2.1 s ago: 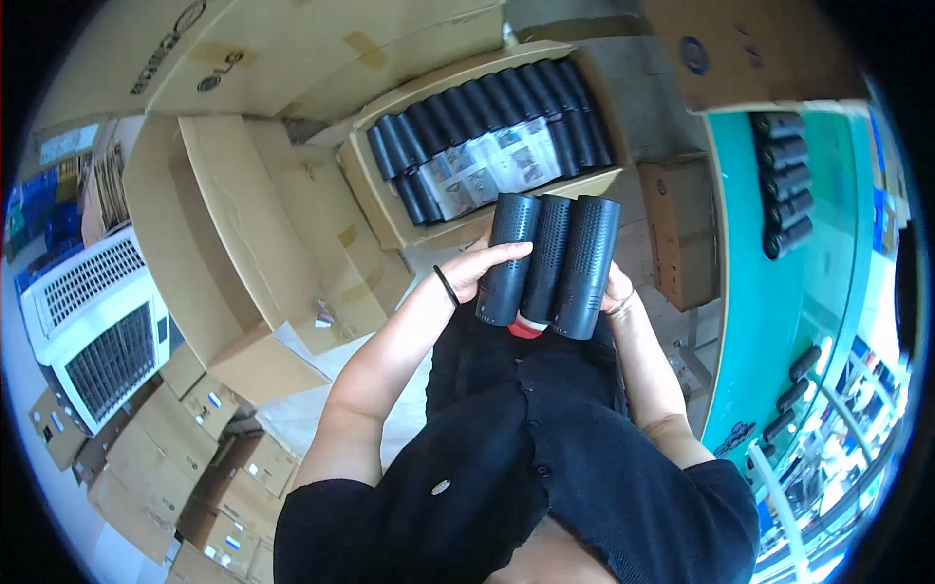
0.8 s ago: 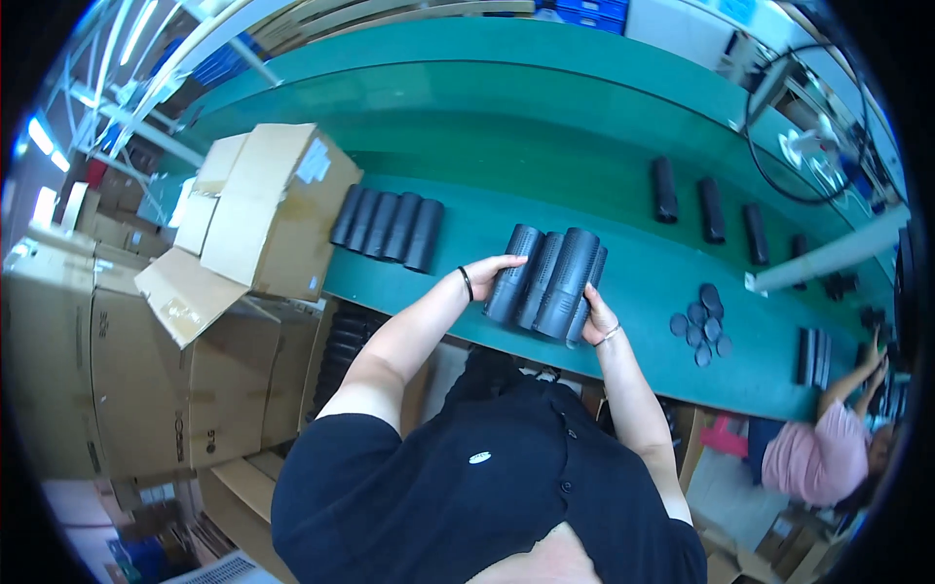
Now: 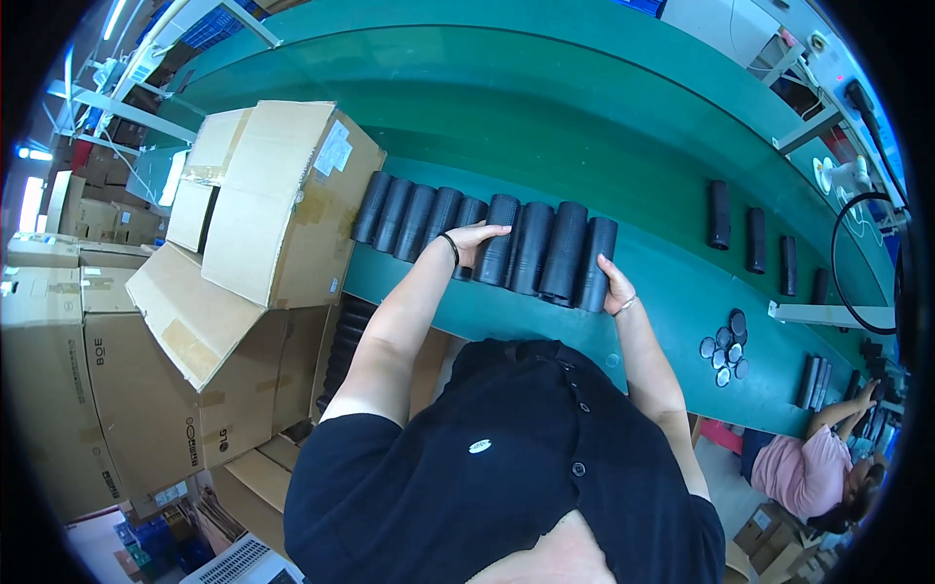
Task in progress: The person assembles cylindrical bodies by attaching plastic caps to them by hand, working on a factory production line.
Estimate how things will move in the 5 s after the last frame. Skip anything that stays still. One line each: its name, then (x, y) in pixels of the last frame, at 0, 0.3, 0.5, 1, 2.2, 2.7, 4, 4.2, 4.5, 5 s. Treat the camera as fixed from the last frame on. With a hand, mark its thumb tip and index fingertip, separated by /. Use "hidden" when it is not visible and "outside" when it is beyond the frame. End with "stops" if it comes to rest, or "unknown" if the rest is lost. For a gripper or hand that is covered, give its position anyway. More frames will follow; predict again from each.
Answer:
black perforated tube: (596, 264) (604, 277) (613, 281) (628, 292) stops
left hand: (513, 230)/(511, 232) (516, 232)/(498, 225) (512, 228)/(481, 218) (456, 209)/(473, 227) (589, 267)/(597, 236) (587, 305)/(606, 279) (598, 374)/(601, 370) (595, 404)/(599, 399) (552, 404)/(551, 399) (509, 376)/(511, 357)
right hand: (598, 256)/(584, 255) (602, 273)/(599, 270) (605, 278)/(617, 270) (638, 279)/(632, 279) (633, 303)/(641, 294) (620, 311)/(633, 303) (543, 455)/(538, 457) (557, 456)/(553, 456) (530, 480)/(534, 489) (509, 482)/(507, 492)

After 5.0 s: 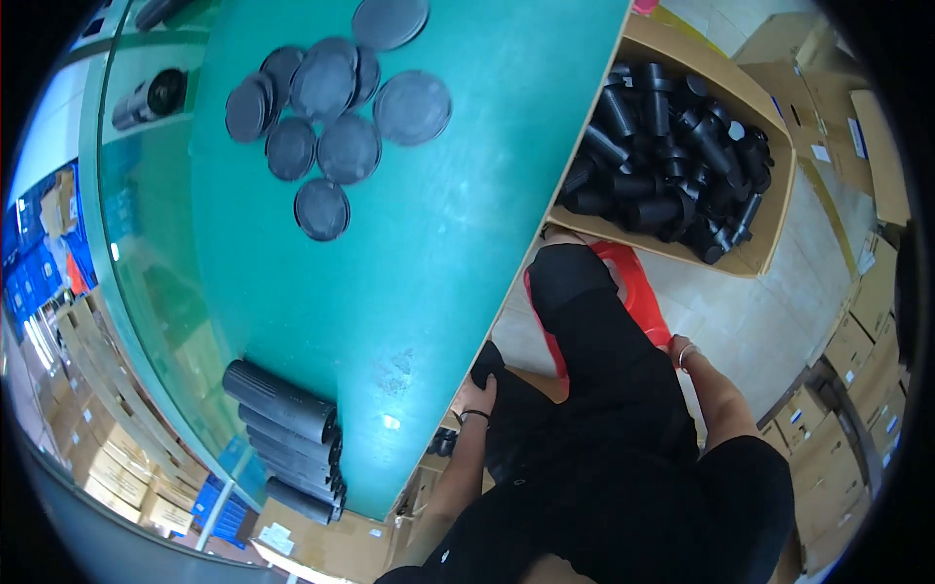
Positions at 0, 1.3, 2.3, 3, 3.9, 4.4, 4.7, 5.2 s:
red plastic stool: (614, 307) (532, 321) stops
black cylinder with ring collar: hidden (668, 277) (203, 405) (125, 240) (89, 266) stops
black cylinder with ring collar: hidden hidden hidden hidden hidden (620, 95) (661, 100) (373, 327)
left hand: (493, 375)/(472, 363) (542, 381)/(528, 349) (379, 436)/(376, 396) (352, 390)/(357, 359) (351, 294)/(367, 264) (366, 326)/(376, 279) (362, 320)/(374, 283) (314, 438)/(261, 307)
right hand: (659, 350)/(674, 348) (742, 296)/(747, 244) (165, 531)/(102, 470) (98, 269)/(81, 252) (623, 152)/(634, 125) (619, 106)/(633, 98) (697, 151)/(681, 119) (511, 235)/(439, 162)

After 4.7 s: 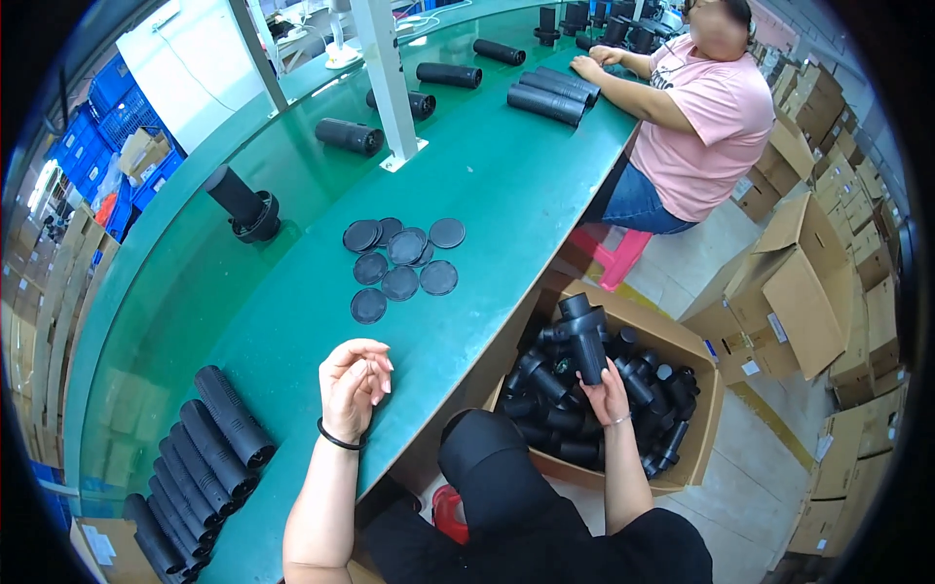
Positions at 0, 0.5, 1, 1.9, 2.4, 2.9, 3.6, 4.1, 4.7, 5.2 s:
black cylinder with ring collar: (584, 336) (392, 335) (294, 290) (297, 285) (295, 284) (297, 287) (324, 293) (313, 296) (325, 301) (257, 215)
left hand: (367, 360)/(382, 348) (315, 374)/(331, 306) (259, 329)/(292, 299) (264, 327)/(292, 306) (261, 328)/(290, 305) (262, 331)/(291, 309) (274, 324)/(301, 301) (269, 327)/(301, 296) (273, 325)/(313, 294) (273, 320)/(310, 319)
right hand: (606, 368)/(599, 352) (470, 304)/(453, 279) (361, 358)/(354, 340) (364, 357)/(355, 345) (364, 358)/(355, 344) (362, 360)/(353, 346) (367, 356)/(359, 342) (367, 357)/(355, 342) (352, 325)/(350, 263) (229, 203)/(243, 150)

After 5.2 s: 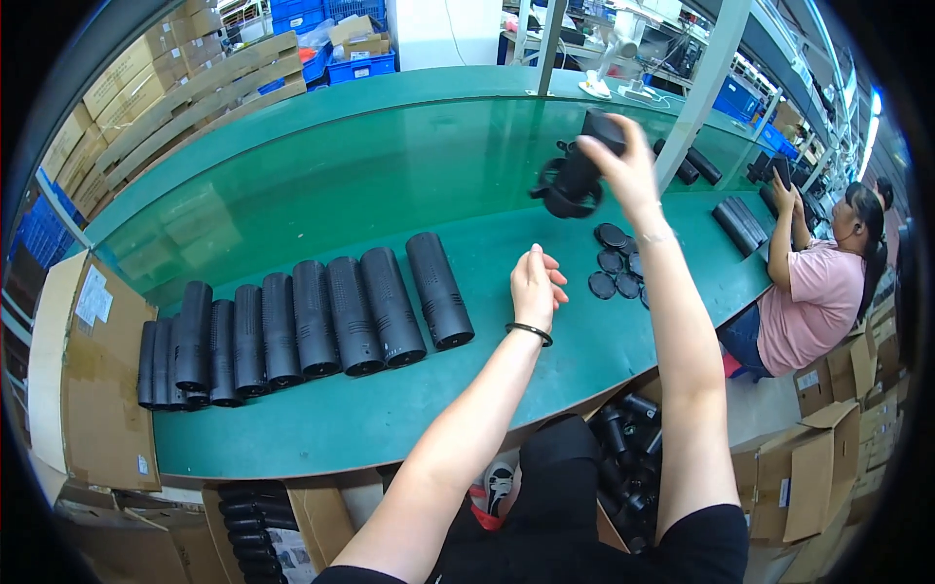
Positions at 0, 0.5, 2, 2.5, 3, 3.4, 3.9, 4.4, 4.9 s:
black cylinder with ring collar: (579, 168) (503, 149) (576, 152) stops
black cylinder with ring collar: hidden hidden (607, 430) (683, 437) (642, 402) (594, 308) (580, 307) (576, 298) (574, 288)
black cylinder with ring collar: hidden hidden hidden hidden hidden hidden (616, 456) (665, 465) (722, 441)
left hand: (533, 245)/(553, 265) (555, 261)/(554, 273) unknown
right hand: (584, 146)/(605, 122) (506, 145)/(518, 110) (604, 445)/(619, 438) (715, 441)/(711, 421) (666, 386)/(669, 328) (606, 443)/(618, 431) (586, 471)/(584, 463) (665, 466)/(682, 458) (742, 433)/(745, 418)

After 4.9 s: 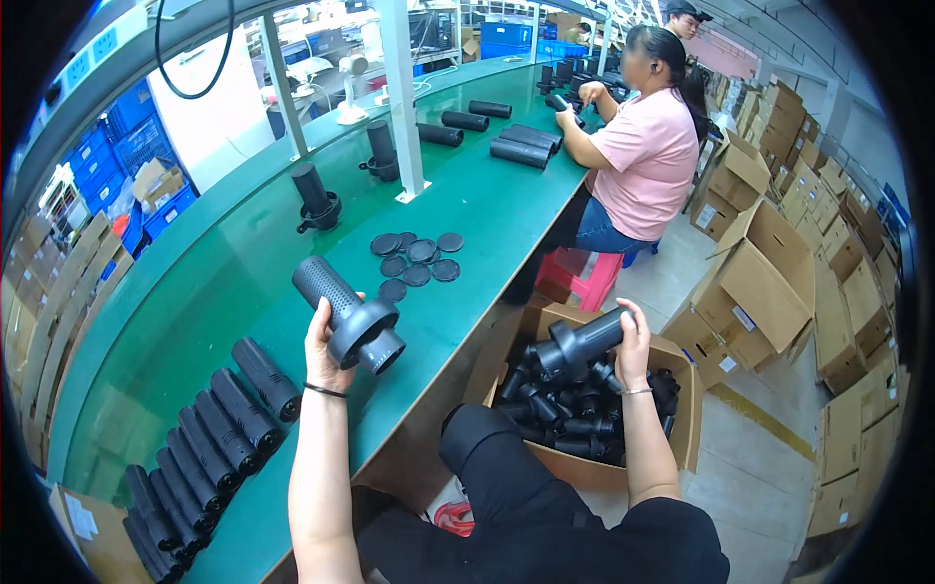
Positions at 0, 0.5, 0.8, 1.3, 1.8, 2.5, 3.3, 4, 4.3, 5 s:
black perforated tube: (267, 380) (267, 380) (267, 380) (267, 380) (267, 380) (267, 380) (267, 380) (270, 367) (273, 296) (288, 308)
black cylinder with ring collar: (349, 314) (330, 341) (341, 330) (343, 324) (352, 326) (333, 306) (230, 274) (246, 252) stops
black cylinder with ring collar: (580, 345) (507, 279) (329, 209) (265, 243) (302, 205) stops
left hand: (317, 302)/(349, 296) (298, 326)/(334, 321) (301, 322)/(331, 316) (299, 318)/(326, 315) (324, 317)/(335, 316) (313, 320)/(306, 305) (312, 324)/(332, 317) (249, 343)/(237, 340) (270, 325)/(264, 318) (284, 321)/(298, 317)
right hand: (622, 315)/(617, 301) (551, 234)/(544, 212) (322, 187)/(332, 145) (246, 239)/(248, 208) (268, 293)/(277, 292) (299, 298)/(281, 262) (219, 272)/(209, 239) (271, 349)/(269, 309) (290, 283)/(282, 261) (283, 290)/(274, 282)

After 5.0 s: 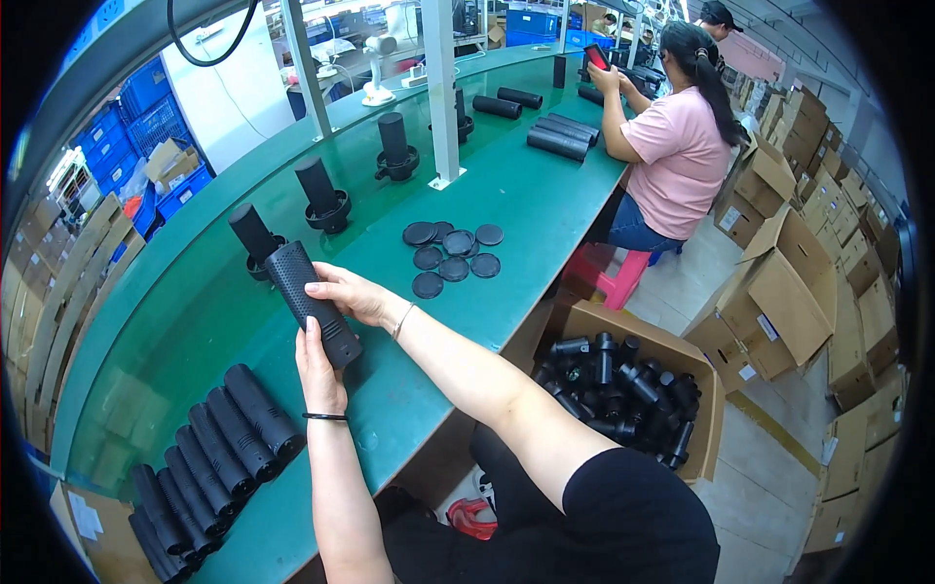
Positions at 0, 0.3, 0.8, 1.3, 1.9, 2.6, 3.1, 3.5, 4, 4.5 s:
black perforated tube: (313, 305) (307, 314) (309, 320) stops
right hand: (307, 286)/(296, 275) (302, 297)/(291, 284) (302, 296)/(290, 288) (304, 290)/(291, 287) (304, 289)/(291, 287) (303, 294)/(291, 287) (300, 300)/(290, 289) stops

